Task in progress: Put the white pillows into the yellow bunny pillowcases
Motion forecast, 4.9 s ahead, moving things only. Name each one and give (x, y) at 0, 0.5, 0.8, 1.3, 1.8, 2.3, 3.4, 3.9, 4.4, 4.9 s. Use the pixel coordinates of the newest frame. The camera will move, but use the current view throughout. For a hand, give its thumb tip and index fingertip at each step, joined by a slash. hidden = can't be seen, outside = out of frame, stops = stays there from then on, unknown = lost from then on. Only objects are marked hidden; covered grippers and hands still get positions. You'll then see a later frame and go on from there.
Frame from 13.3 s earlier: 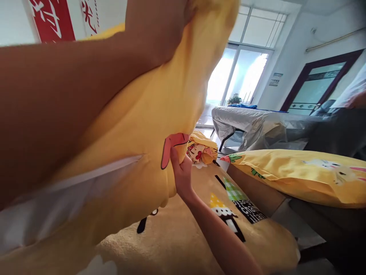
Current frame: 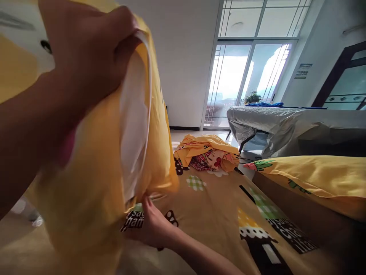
yellow bunny pillowcase with white pillow: (97, 141) (106, 145) (145, 174) (137, 172) (138, 173) (140, 173) (136, 175) (108, 194) (119, 197) (140, 184)
left hand: (143, 40)/(130, 40) (181, 156)/(177, 159) (176, 193)/(171, 195) (180, 228)/(176, 227) (172, 215)/(178, 211) (143, 178)/(142, 171) (122, 185)/(123, 190) (109, 216)/(116, 214) (102, 203)/(102, 205) (130, 179)/(134, 173)
right hand: (130, 233)/(137, 190) (95, 232)/(93, 199) unknown

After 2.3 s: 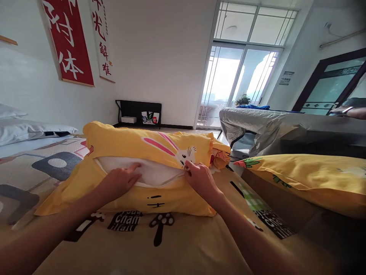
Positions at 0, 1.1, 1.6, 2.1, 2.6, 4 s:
yellow bunny pillowcase with white pillow: (137, 170) (133, 171) (105, 191) (118, 194) (138, 181) (144, 181)
left hand: (141, 174)/(139, 167) (119, 182)/(120, 187) (106, 213)/(113, 211) (99, 201)/(99, 202) (128, 175)/(131, 169) (196, 161)/(199, 156)
right hand: (191, 172)/(187, 171) (197, 167)/(200, 156) (197, 168)/(192, 155) (198, 153)/(190, 146) (179, 151)/(179, 152) (198, 155)/(196, 152)

